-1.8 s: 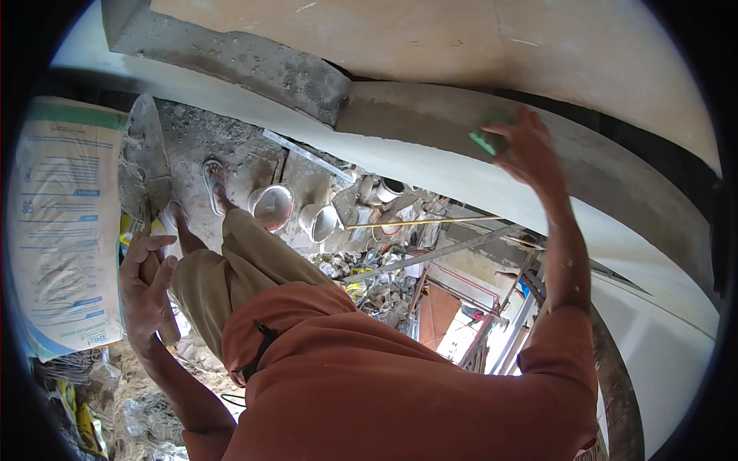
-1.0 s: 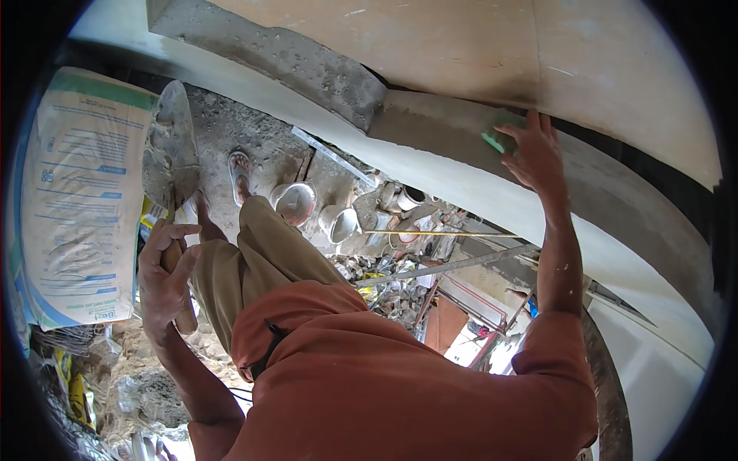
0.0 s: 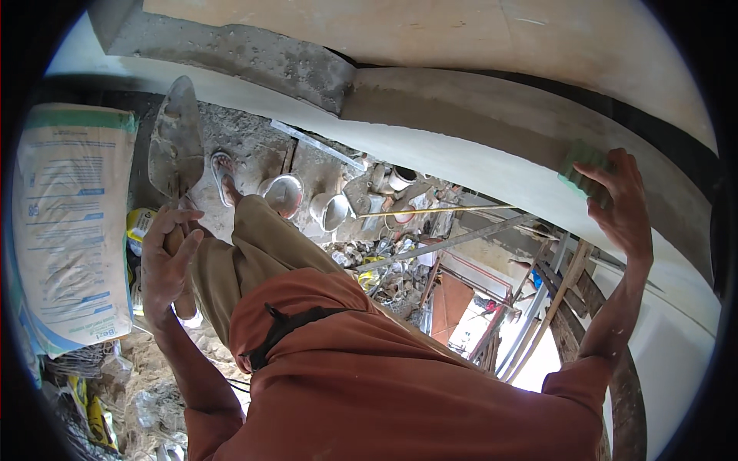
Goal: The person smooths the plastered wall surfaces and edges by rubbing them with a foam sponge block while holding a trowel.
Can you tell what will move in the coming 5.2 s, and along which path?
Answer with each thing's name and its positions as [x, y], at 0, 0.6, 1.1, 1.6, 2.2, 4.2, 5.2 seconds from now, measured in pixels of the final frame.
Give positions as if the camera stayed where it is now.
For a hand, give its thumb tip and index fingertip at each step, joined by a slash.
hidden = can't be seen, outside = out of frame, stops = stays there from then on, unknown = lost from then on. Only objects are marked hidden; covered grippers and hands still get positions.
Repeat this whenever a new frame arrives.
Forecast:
green foam sponge block: [582, 168] [347, 108] [403, 119] [528, 133] [347, 114] [633, 241] [397, 166]
metal trowel with wooden handle: [176, 161] [137, 205] [151, 179] [163, 172] [143, 193] [234, 141] [354, 106]
left hand: [194, 234]/[192, 218] [173, 271]/[169, 256] [177, 251]/[174, 233] [186, 242]/[183, 226] [174, 265]/[170, 249] [227, 231]/[235, 211] [308, 226]/[317, 194]
right hand: [597, 200]/[581, 163] [364, 117]/[345, 107] [419, 129]/[400, 113] [552, 164]/[534, 123] [361, 124]/[342, 113] [612, 282]/[648, 258] [367, 190]/[422, 172]

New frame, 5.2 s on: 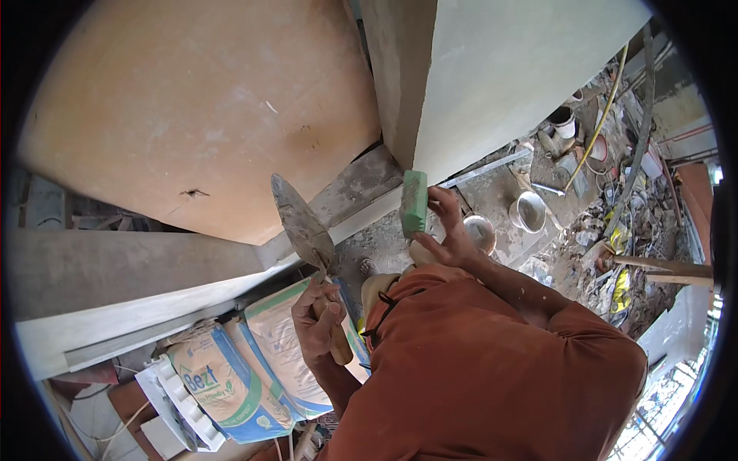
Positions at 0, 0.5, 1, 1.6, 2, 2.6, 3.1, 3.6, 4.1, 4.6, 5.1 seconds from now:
green foam sponge block: [414, 203] [454, 153] [440, 135] [467, 117] [445, 112] [455, 116] [458, 120] [448, 100] [453, 99] [467, 98] [478, 91]
metal trowel with wooden handle: [312, 243] [310, 207] [315, 199] [318, 193] [316, 198] stops
left hand: [339, 301]/[335, 285] [315, 274]/[317, 258] [314, 267]/[320, 251] [322, 259]/[325, 244] stops
right hand: [417, 233]/[432, 186] [435, 171]/[477, 152] [421, 156]/[454, 136] [441, 138]/[485, 120] [425, 136]/[452, 112] [435, 137]/[462, 115] [440, 138]/[463, 117] [431, 127]/[450, 99] [432, 127]/[460, 101] [445, 123]/[474, 98] [456, 116]/[484, 88]

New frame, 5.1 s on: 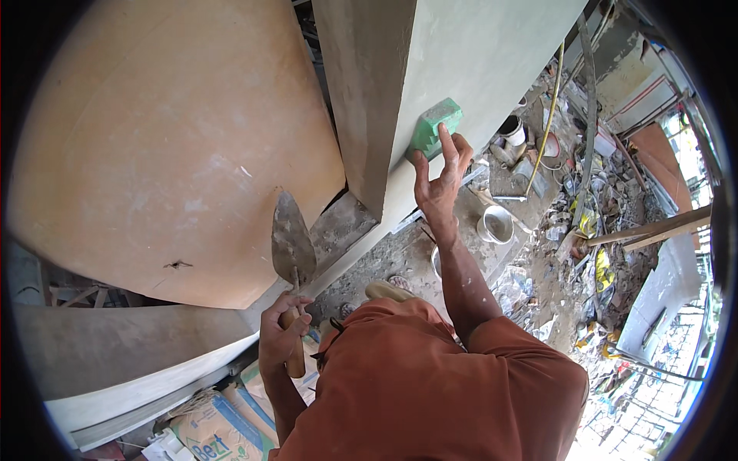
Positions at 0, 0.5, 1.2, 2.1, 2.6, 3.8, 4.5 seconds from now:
green foam sponge block: [436, 128] [425, 109] [440, 101] [416, 87] [414, 110] outside outside
metal trowel with wooden handle: [293, 254] [295, 257] [291, 255] [298, 250] [293, 251] [302, 244] [304, 244]
left hand: [310, 313]/[309, 300] [313, 315]/[312, 303] [305, 307]/[305, 294] [306, 307]/[306, 292] [297, 310]/[298, 296] [311, 302]/[314, 289] [315, 301]/[315, 286]
right hand: [418, 155]/[442, 125] [406, 143]/[428, 107] [418, 134]/[444, 95] [398, 130]/[426, 86] [397, 150]/[421, 116] [448, 33]/outside outside

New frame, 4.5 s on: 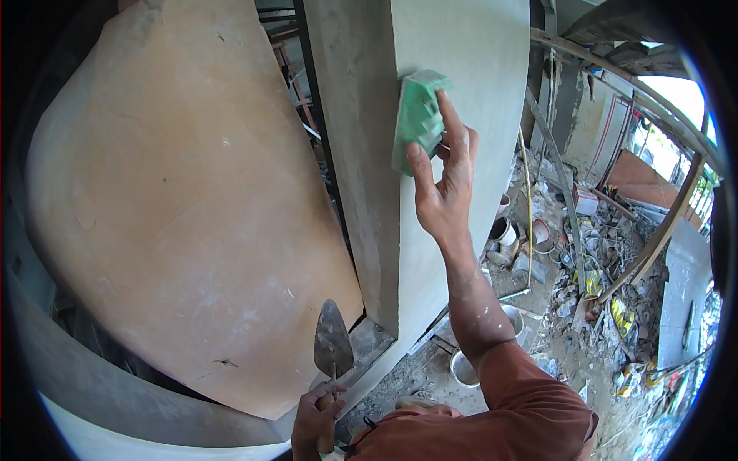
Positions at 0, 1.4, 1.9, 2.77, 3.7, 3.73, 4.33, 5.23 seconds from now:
green foam sponge block: [420, 120] [427, 106] [414, 8] [396, 9] [414, 16] [417, 32] outside [432, 10]
left hand: [345, 398]/[345, 386] [358, 399]/[356, 387] [367, 399]/[364, 387] [355, 402]/[352, 392] [353, 391]/[351, 385] [354, 391]/[352, 384] [348, 393]/[349, 385] [357, 394]/[354, 386]
right hand: [415, 145]/[441, 96] [418, 133]/[433, 92] [406, 28]/outside [385, 41]/outside [395, 21]/outside [401, 33]/outside [408, 10]/outside [423, 37]/[432, 2]

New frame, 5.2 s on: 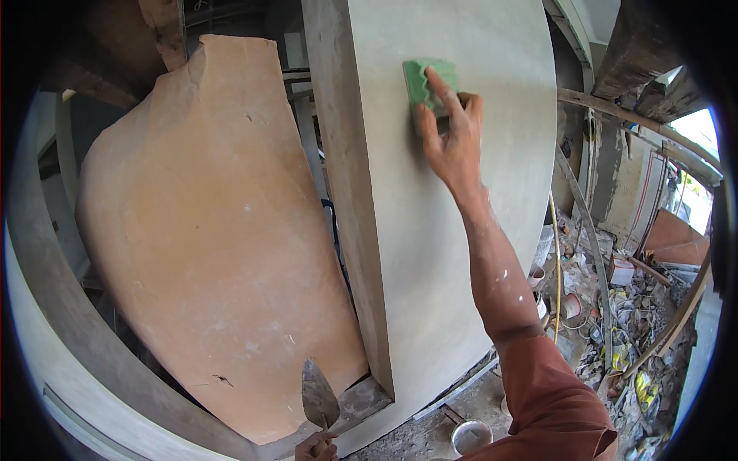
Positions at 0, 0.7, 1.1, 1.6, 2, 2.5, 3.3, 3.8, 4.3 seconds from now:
green foam sponge block: [430, 88] [431, 44] [434, 177] [447, 239] [441, 235] [424, 229] [447, 227] [448, 247] [452, 260]
metal trowel with wooden handle: [321, 403] [326, 401] [316, 405] [298, 415] [297, 416] [300, 406] [298, 402] [315, 406] [319, 404]
left hand: [335, 439]/[336, 432] [338, 442]/[339, 432] [331, 450]/[331, 439] [314, 460]/[314, 449] [312, 458]/[313, 447] [309, 450]/[312, 439] [312, 443]/[313, 434] [332, 449]/[332, 438] [334, 445]/[335, 435]
right hand: [423, 117]/[429, 79] [419, 79]/[427, 45] [424, 202]/[441, 164] [433, 247]/[452, 218] [425, 251]/[437, 221] [414, 255]/[424, 220] [432, 250]/[450, 219] [433, 265]/[446, 235] [436, 280]/[449, 251]

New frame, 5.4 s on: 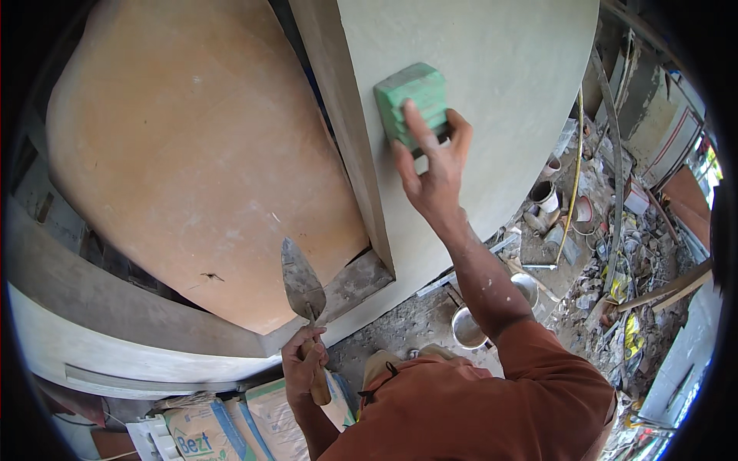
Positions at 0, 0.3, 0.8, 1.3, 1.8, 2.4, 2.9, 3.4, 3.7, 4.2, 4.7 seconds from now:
green foam sponge block: [412, 106] [422, 152] [414, 135] [436, 45] [473, 11] [443, 69] [443, 143] [462, 162] [464, 25] [453, 37] [421, 12]
metal trowel with wooden handle: [306, 295] [306, 289] [310, 284] [313, 285] [304, 289] [295, 289] [287, 296] [294, 287] [299, 275] [305, 266] [297, 276]
left hand: [323, 341]/[323, 328] [323, 335]/[323, 324] [322, 331]/[323, 319] [326, 334]/[327, 321] [321, 335]/[322, 322] [308, 338]/[311, 326] [296, 345]/[299, 333] [303, 336]/[307, 324] [309, 323]/[312, 310] [315, 315]/[318, 304] [311, 326]/[312, 314]
right hand: [408, 152]/[417, 112] [409, 182]/[412, 154] [409, 166]/[407, 131] [426, 91]/[436, 47] [455, 42]/[472, 5] [433, 100]/[453, 64] [429, 166]/[445, 134] [450, 169]/[473, 148] [459, 58]/[486, 22] [450, 76]/[478, 41] [410, 47]/outside

